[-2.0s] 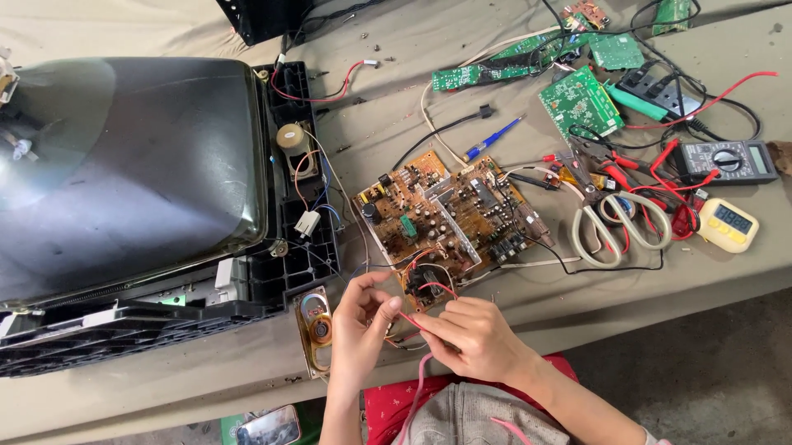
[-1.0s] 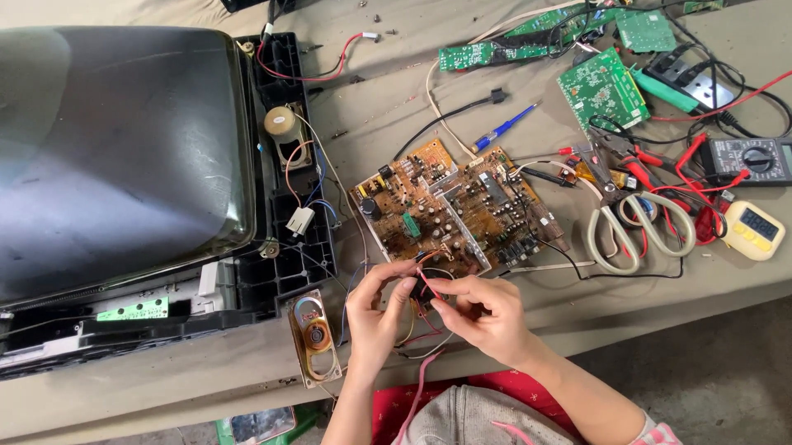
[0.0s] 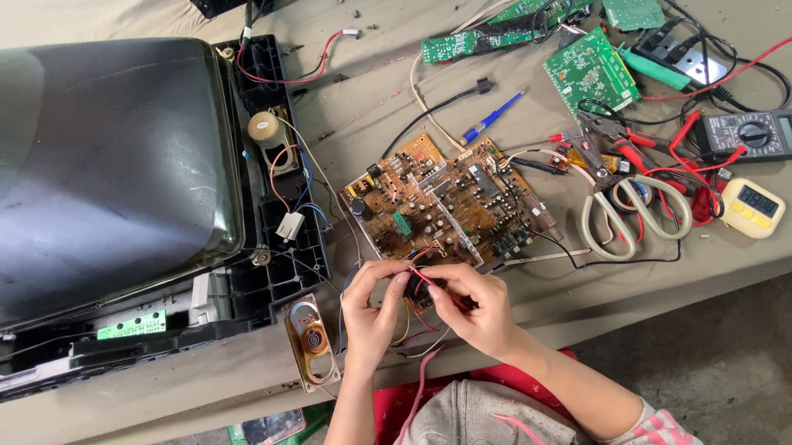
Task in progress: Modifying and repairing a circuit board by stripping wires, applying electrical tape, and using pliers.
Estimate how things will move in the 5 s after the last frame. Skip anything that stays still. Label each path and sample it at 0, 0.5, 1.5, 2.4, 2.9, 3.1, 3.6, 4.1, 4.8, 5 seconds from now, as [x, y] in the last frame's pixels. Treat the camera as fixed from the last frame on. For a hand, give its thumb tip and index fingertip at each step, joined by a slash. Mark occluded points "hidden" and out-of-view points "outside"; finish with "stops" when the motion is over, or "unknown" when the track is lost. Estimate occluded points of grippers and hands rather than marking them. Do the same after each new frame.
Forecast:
thin red wire: [421, 276] [424, 273] [419, 268] [419, 270] [416, 278] [416, 281] [416, 281] [420, 284] [443, 302] [444, 302]
left hand: [407, 278]/[407, 269] [411, 279]/[412, 259] [419, 292]/[411, 266] [424, 276]/[418, 272] [415, 282]/[412, 282] [420, 284]/[417, 270] [424, 291]/[422, 270] [423, 295]/[420, 268] [422, 287]/[426, 273] [420, 286]/[424, 273]
right hand: [432, 294]/[425, 272] [433, 292]/[421, 269] [429, 294]/[420, 267] [422, 303]/[415, 296] [426, 318]/[414, 315] [428, 317]/[416, 314] [431, 316]/[418, 316] [430, 324]/[424, 309] [681, 266]/[682, 250] [715, 244]/[733, 224]

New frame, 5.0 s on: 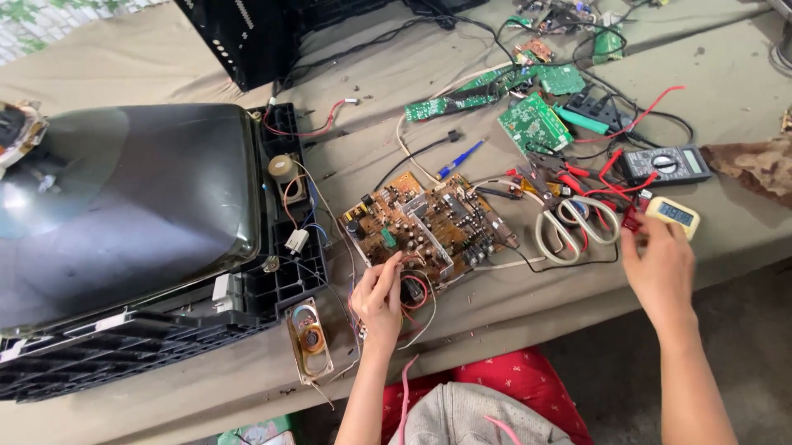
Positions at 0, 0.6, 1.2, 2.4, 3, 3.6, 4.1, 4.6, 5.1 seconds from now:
thin red wire: [415, 278] [418, 276] [409, 275] [394, 220] [392, 221] [394, 220] [391, 224] [380, 220] [367, 218]
red and black pliers: [564, 169] [571, 171] [591, 168] [546, 144] [600, 136] [665, 234] [626, 151] [456, 220] [437, 223]
left hand: [396, 267]/[397, 254] [400, 266]/[400, 251] [393, 264]/[394, 251] [382, 214]/[380, 200] [385, 215]/[379, 202] [386, 217]/[381, 204] [385, 220]/[381, 206] [373, 225]/[372, 204] [365, 221]/[365, 202]
right hand: [627, 235]/[638, 218] [591, 185]/[591, 173] [592, 187]/[606, 179] [566, 142]/[559, 138] [621, 143]/[605, 151] [687, 242]/[673, 258] [635, 186]/[645, 183] [469, 227]/[477, 229] [453, 225]/[461, 224]

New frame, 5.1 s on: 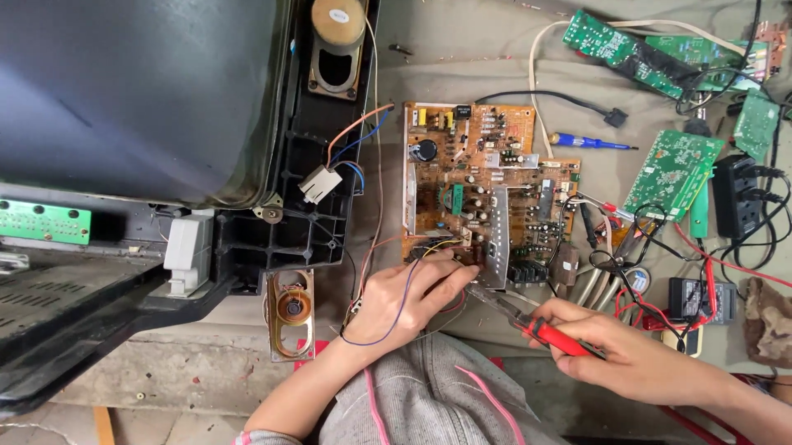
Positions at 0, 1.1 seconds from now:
red and black pliers: [535, 328] [548, 309]
right hand: [560, 366]/[571, 373] [571, 330]/[582, 313]

